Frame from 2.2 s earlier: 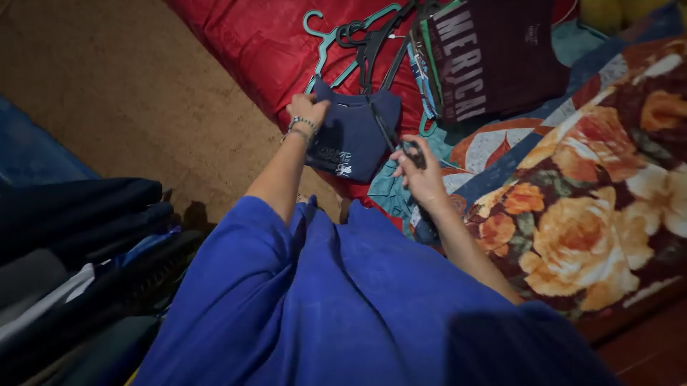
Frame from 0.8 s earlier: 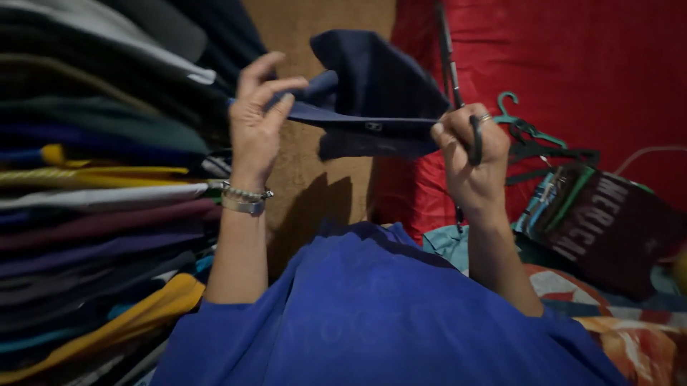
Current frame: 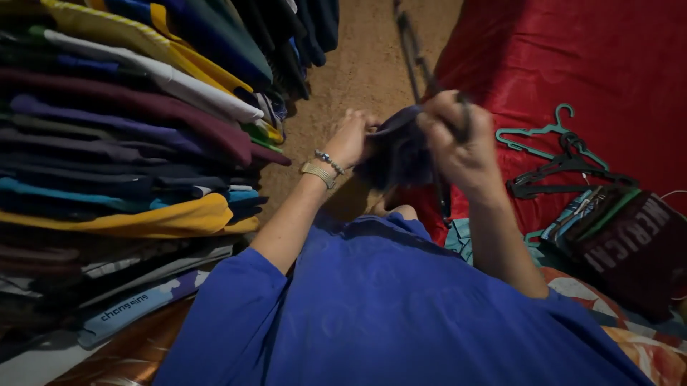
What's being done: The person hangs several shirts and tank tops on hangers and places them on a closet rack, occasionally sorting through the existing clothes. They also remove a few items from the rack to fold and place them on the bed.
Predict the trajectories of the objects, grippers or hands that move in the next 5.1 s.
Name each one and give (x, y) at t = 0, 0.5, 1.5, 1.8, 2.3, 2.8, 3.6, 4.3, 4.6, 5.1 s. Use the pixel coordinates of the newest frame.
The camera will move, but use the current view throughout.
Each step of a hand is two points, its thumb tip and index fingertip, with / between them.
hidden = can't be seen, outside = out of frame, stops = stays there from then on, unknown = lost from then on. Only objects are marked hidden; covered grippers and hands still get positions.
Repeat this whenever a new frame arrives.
navy T-shirt: (397, 152) (358, 148) (250, 201) (248, 227) (209, 264) outside (12, 316) (52, 278) (8, 316) (120, 220)
black plastic hanger: (432, 102) (439, 101) (289, 150) (274, 171) (249, 204) outside outside outside outside outside
left hand: (373, 132)/(376, 127) (321, 121)/(324, 134) (212, 164)/(217, 163) (176, 189)/(185, 184) (166, 205)/(148, 193) (32, 228)/outside outside (0, 272)/outside (93, 258)/(76, 248) (157, 224)/(147, 216)
right hand: (426, 120)/(431, 126) (453, 95)/(447, 78) (317, 131)/(301, 128) (291, 170)/(278, 162) (245, 227)/(230, 206) (25, 282)/outside outside outside outside (114, 183)/(95, 165)

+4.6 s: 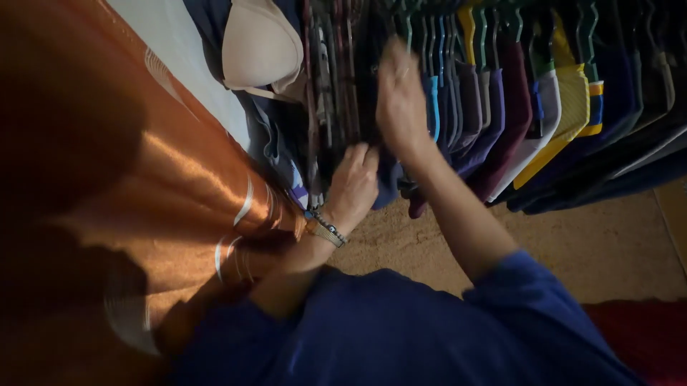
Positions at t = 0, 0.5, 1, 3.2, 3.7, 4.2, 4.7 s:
navy T-shirt: (378, 161) (388, 156) (413, 140) (439, 155) stops
left hand: (370, 160)/(376, 146) (344, 156)/(344, 144) (369, 180)/(364, 178) (425, 14)/outside (436, 9)/outside (485, 11)/outside (467, 6)/outside
right hand: (392, 86)/(385, 51) (392, 126)/(398, 107) (397, 166)/(381, 162) (446, 72)/(461, 58) (443, 68)/(452, 62) (463, 65)/(469, 59) (495, 58)/(502, 51)

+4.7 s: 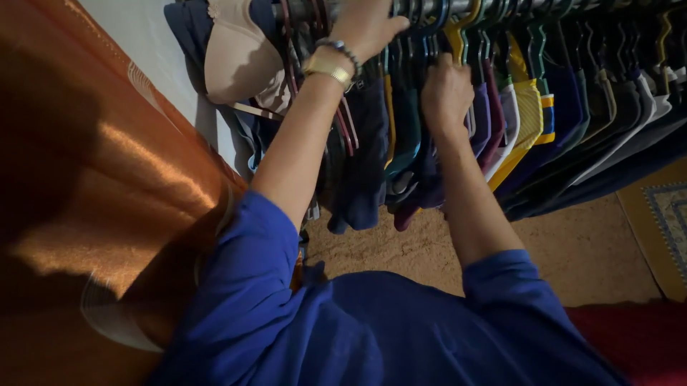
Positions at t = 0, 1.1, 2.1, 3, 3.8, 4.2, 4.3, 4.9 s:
pink plastic hanger: (349, 120) (311, 83) (505, 306) outside outside outside outside outside
maroon lettered T-shirt: hidden hidden hidden outside outside outside outside (631, 380)
left hand: (402, 20)/(387, 5) (306, 100)/(301, 85) (489, 292)/(508, 294) outside outside outside outside outside
right hand: (433, 67)/(439, 60) (335, 98)/(340, 84) (521, 326)/(521, 309) outside outside outside outside outside

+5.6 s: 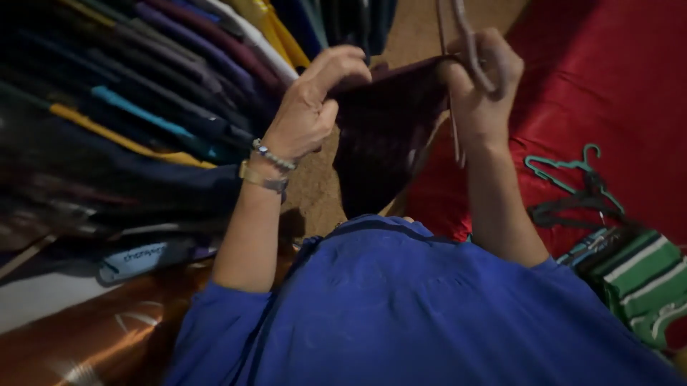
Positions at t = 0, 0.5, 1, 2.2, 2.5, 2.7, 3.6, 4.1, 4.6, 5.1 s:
pink plastic hanger: (456, 70) (419, 61) (292, 80) (28, 178) (12, 136) outside outside outside hidden hidden
maroon lettered T-shirt: (386, 129) (346, 135) (292, 145) (147, 243) (133, 222) (93, 217) (111, 213) (133, 215) hidden hidden
left hand: (323, 100)/(361, 72) (316, 128)/(329, 107) (215, 122)/(235, 87) (93, 189)/(96, 183) (78, 210)/(84, 200) (68, 207)/(74, 196) (70, 216)/(74, 207) (81, 200)/(78, 185) (270, 187)/(269, 182) (410, 178)/(422, 164)
right hand: (450, 67)/(455, 57) (493, 6)/(454, 23) (343, 76)/(327, 78) (68, 178)/(70, 183) (46, 149)/(68, 164) outside outside (99, 175)/(49, 153) (282, 183)/(281, 178) (430, 176)/(433, 166)

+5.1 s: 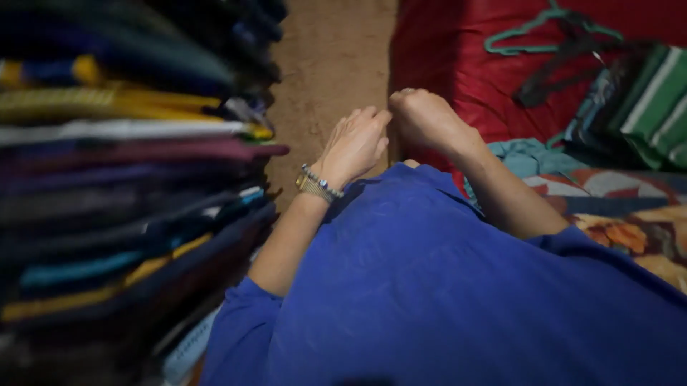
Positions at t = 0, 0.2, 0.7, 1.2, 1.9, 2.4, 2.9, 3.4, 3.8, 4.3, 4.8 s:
green striped shirt: (655, 105) (655, 105) (655, 105) (655, 105) (634, 85) (627, 77) (522, 86) (474, 93) (490, 94) (496, 95) (529, 74)
green plastic hanger: hidden hidden hidden (594, 104) (594, 104) (557, 95) (547, 66) (539, 45) (566, 120) (606, 104) (487, 80)
bunch of black and teal hangers: (558, 51) (558, 51) (539, 50) (524, 47) (509, 31) (472, 0) outside stops
stack of folded clothes: (599, 105) (599, 105) (599, 105) (599, 105) (559, 81) (557, 68) (581, 39) (514, 43) (528, 60) stops
left hand: (381, 139)/(386, 118) (430, 108)/(450, 71) (451, 99)/(464, 78) (473, 68)/(464, 58) (454, 83)/(444, 66) (438, 50)/(426, 31) (508, 50)/(490, 33) (457, 75)/(434, 58) (455, 77)/(449, 42) (511, 52)/(512, 24) (483, 69)/(482, 67)
right hand: (400, 124)/(398, 112) (459, 83)/(461, 78) (517, 82)/(538, 69) (489, 82)/(504, 77) (617, 120)/(595, 108) (596, 88)/(576, 78) (529, 114)/(522, 109) (508, 126)/(513, 127) (556, 139)/(560, 142) (589, 145)/(578, 147) (520, 121)/(501, 129)

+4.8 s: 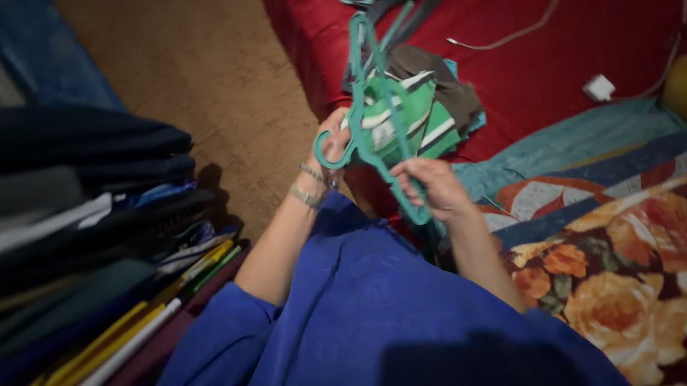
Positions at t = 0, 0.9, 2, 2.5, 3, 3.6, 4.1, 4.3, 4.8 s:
green striped shirt: (403, 120) (91, 290) outside outside outside outside outside outside outside
green plastic hanger: (374, 129) (247, 153) (73, 183) (91, 286) (144, 326) (50, 372) outside outside outside
left hand: (362, 123)/(365, 118) (216, 217)/(195, 203) outside/(2, 278) outside outside/(72, 385) outside outside outside outside
right hand: (412, 161)/(399, 171) (239, 207)/(215, 186) outside (69, 298)/(63, 300) (135, 354)/(138, 349) outside outside outside outside

